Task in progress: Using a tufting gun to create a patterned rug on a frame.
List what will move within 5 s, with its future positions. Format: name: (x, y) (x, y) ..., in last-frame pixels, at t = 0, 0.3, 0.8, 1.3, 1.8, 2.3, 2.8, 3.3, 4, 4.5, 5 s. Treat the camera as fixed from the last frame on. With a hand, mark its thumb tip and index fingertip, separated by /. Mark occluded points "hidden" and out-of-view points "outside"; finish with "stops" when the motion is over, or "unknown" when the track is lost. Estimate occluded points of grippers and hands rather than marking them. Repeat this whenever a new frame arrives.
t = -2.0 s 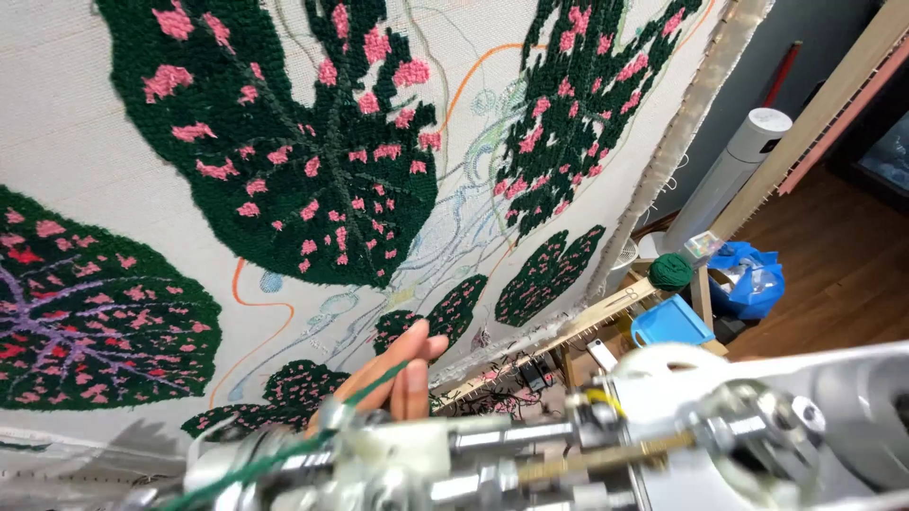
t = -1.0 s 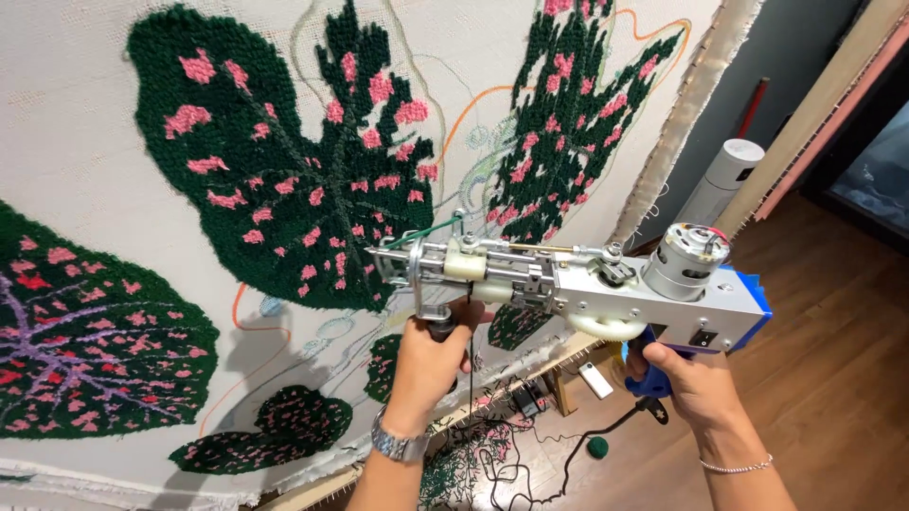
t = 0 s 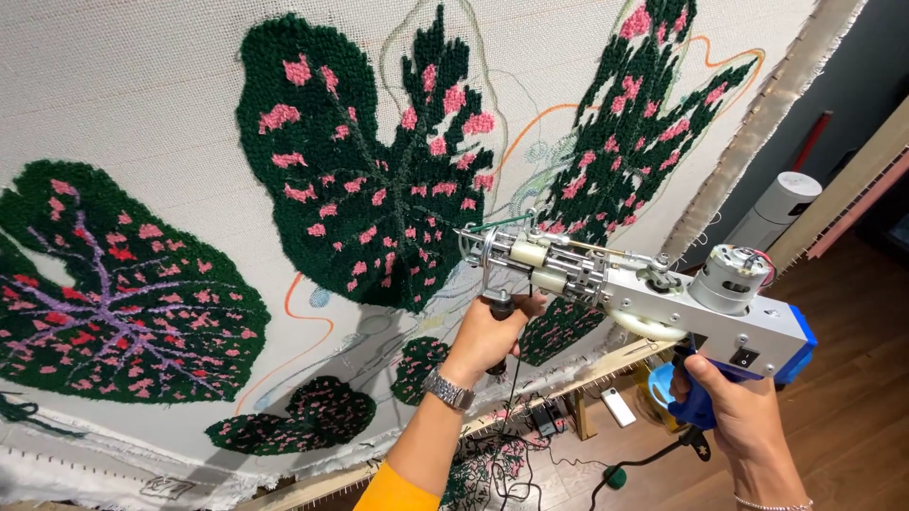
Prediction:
silver and blue tufting gun: (642, 298) (652, 298) (659, 306) (645, 295) (636, 291) (587, 280) (585, 279) (604, 274) (642, 284) (630, 292) (629, 287)
left hand: (532, 306)/(543, 305) (535, 313)/(549, 310) (551, 286)/(544, 299) (544, 275)/(541, 269) (531, 270)/(535, 258) (502, 252)/(500, 253) (505, 235)/(498, 267) (505, 249)/(504, 255) (540, 264)/(545, 265) (535, 277)/(532, 287) (537, 279)/(532, 287)
right hand: (690, 356)/(698, 358) (703, 362)/(708, 361) (693, 389)/(678, 375) (670, 379)/(652, 365) (655, 370)/(643, 356) (590, 354)/(588, 348) (586, 349)/(585, 348) (608, 353)/(606, 352) (674, 380)/(655, 356) (653, 378)/(639, 362) (652, 374)/(638, 361)

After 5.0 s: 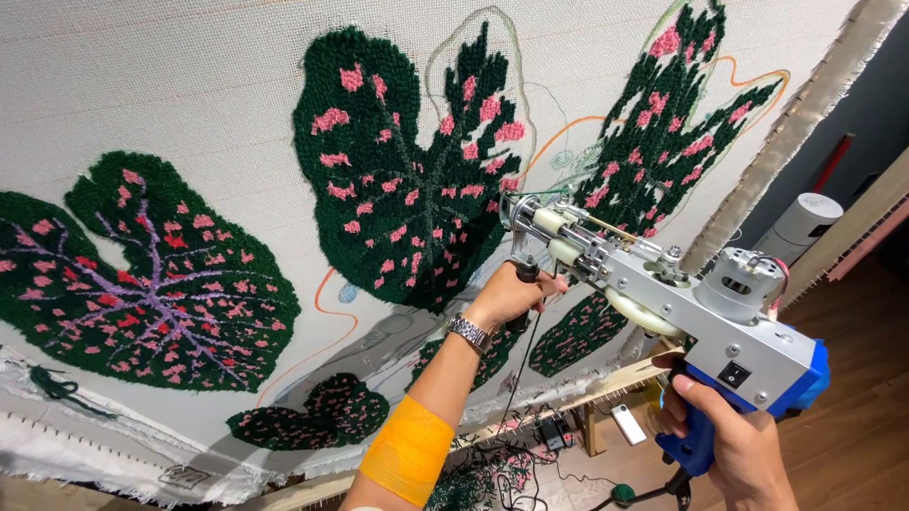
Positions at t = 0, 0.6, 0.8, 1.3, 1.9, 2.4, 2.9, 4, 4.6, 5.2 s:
silver and blue tufting gun: (656, 295) (606, 283) (601, 281) (607, 275) (674, 285) (674, 295) (670, 306) (644, 288) (591, 287) (619, 285)
left hand: (564, 284)/(559, 292) (540, 250)/(538, 253) (537, 245)/(527, 261) (534, 232)/(520, 262) (570, 249)/(573, 250) (576, 266)/(571, 274) (575, 288)/(566, 298) (565, 265)/(557, 277) (535, 247)/(535, 257) (549, 248)/(543, 260)
right hand: (678, 379)/(664, 366) (612, 360)/(610, 357) (609, 358)/(610, 357) (609, 351)/(608, 349) (699, 371)/(693, 350) (704, 381)/(688, 360) (700, 391)/(676, 374) (669, 368)/(654, 355) (605, 370)/(611, 354) (633, 363)/(630, 346)

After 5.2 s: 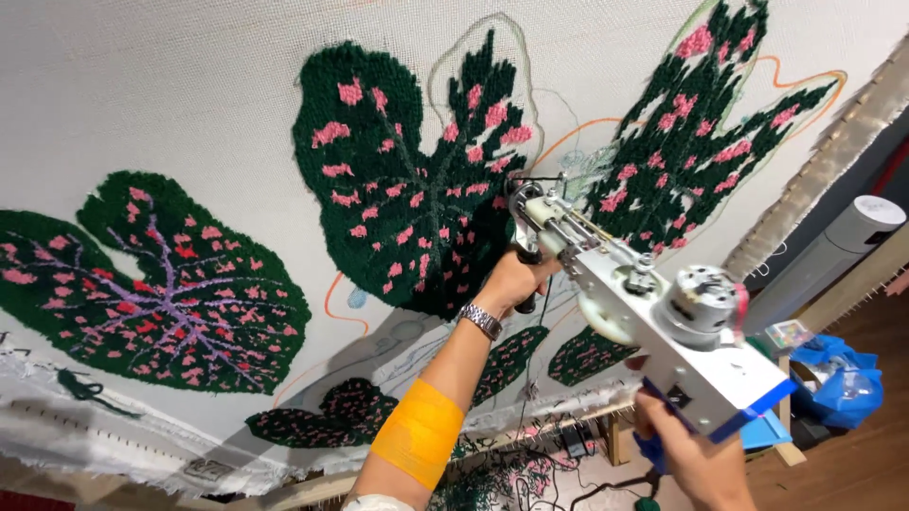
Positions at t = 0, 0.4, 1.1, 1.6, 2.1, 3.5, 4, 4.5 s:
silver and blue tufting gun: (633, 307) (701, 323) (684, 319) (652, 307) (611, 288) (732, 328) (757, 320) (741, 322)
left hand: (561, 262)/(554, 275) (587, 279)/(594, 285) (579, 286)/(581, 298) (571, 268)/(569, 278) (552, 250)/(552, 262) (588, 282)/(601, 284) (497, 214)/(517, 215) (516, 230)/(526, 227)
right hand: (643, 397)/(642, 376) (735, 424)/(725, 394) (720, 417)/(704, 389) (675, 398)/(670, 369) (645, 375)/(656, 348) (776, 430)/(765, 390) (794, 444)/(761, 394) (780, 443)/(747, 389)

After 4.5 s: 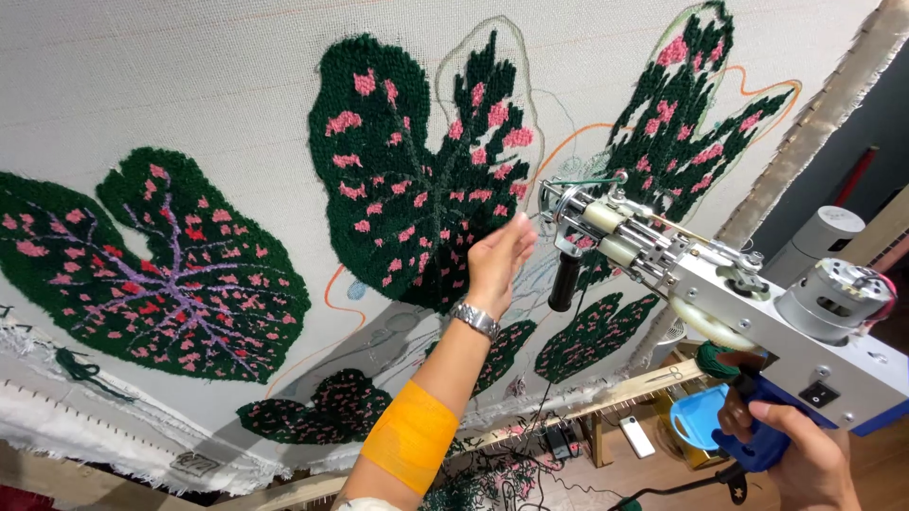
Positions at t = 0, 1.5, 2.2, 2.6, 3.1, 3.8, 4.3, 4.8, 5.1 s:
silver and blue tufting gun: (724, 304) (690, 297) (677, 283) (625, 294) (624, 281) (688, 297) (692, 303) (679, 299) (667, 291)
left hand: (520, 222)/(528, 220) (580, 282)/(576, 285) (582, 267)/(574, 268) (553, 253)/(547, 254) (549, 244)/(542, 242) (582, 260)/(578, 260) (586, 272)/(582, 279) (578, 271)/(577, 278) (574, 264)/(573, 273)
right hand: (760, 407)/(730, 364) (727, 395)/(707, 355) (706, 381)/(679, 352) (630, 383)/(619, 360) (623, 369)/(610, 356) (718, 406)/(698, 371) (725, 415)/(696, 378) (710, 408)/(678, 370) (691, 400)/(660, 364)

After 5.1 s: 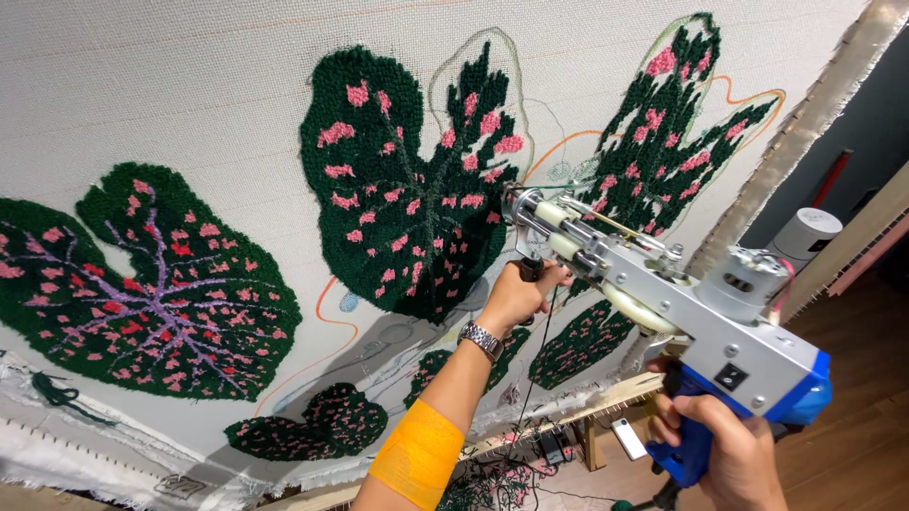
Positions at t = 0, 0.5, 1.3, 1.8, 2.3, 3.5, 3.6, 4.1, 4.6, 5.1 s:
silver and blue tufting gun: (656, 295) (597, 295) (643, 286) (693, 304) (722, 314) (688, 311) (688, 310) (684, 306) (676, 302) (674, 299)
left hand: (564, 270)/(564, 279) (536, 249)/(536, 267) (558, 253)/(553, 256) (578, 274)/(570, 276) (491, 199)/(518, 200) (566, 291)/(571, 281) (572, 284)/(572, 286) (564, 291)/(560, 295) (565, 290)/(552, 297) (565, 286)/(553, 291)
right hand: (683, 402)/(651, 368) (621, 386)/(622, 371) (671, 389)/(655, 360) (725, 418)/(703, 371) (751, 439)/(712, 380) (723, 425)/(690, 382) (723, 423)/(691, 379) (718, 419)/(680, 377) (708, 408)/(678, 368) (708, 405)/(682, 364)

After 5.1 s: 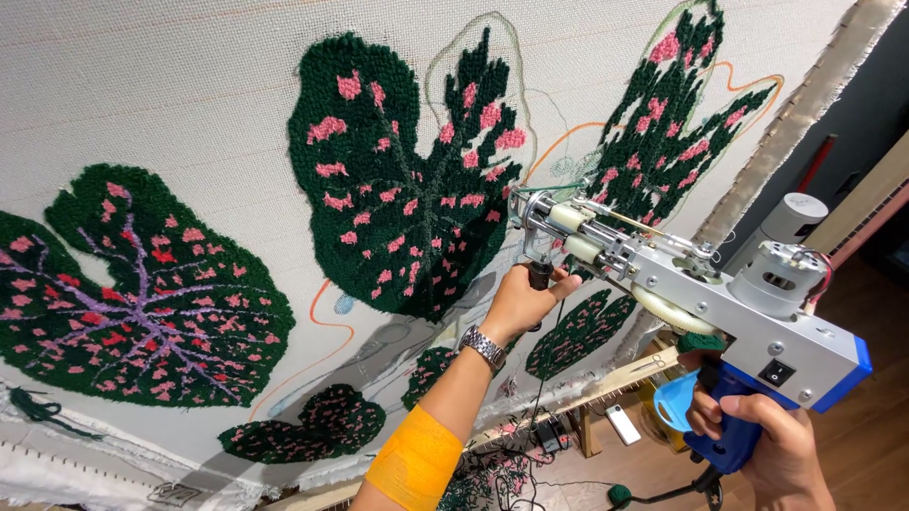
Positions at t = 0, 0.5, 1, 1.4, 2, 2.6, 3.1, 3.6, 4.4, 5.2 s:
silver and blue tufting gun: (690, 294) (692, 298) (651, 279) (614, 276) (632, 274) (711, 297) (691, 296) (677, 289) (625, 269) (714, 303)
left hand: (577, 282)/(563, 288) (577, 280)/(564, 284) (563, 253)/(556, 253) (547, 240)/(545, 256) (554, 238)/(550, 254) (586, 264)/(581, 276) (579, 278)/(576, 287) (578, 267)/(577, 274) (555, 237)/(552, 245) (593, 264)/(578, 254)
right hand: (732, 401)/(700, 359) (732, 404)/(696, 361) (688, 381)/(678, 357) (639, 368)/(631, 347) (657, 375)/(646, 348) (752, 416)/(715, 360) (733, 408)/(698, 370) (716, 397)/(690, 367) (648, 369)/(637, 346) (756, 423)/(730, 368)

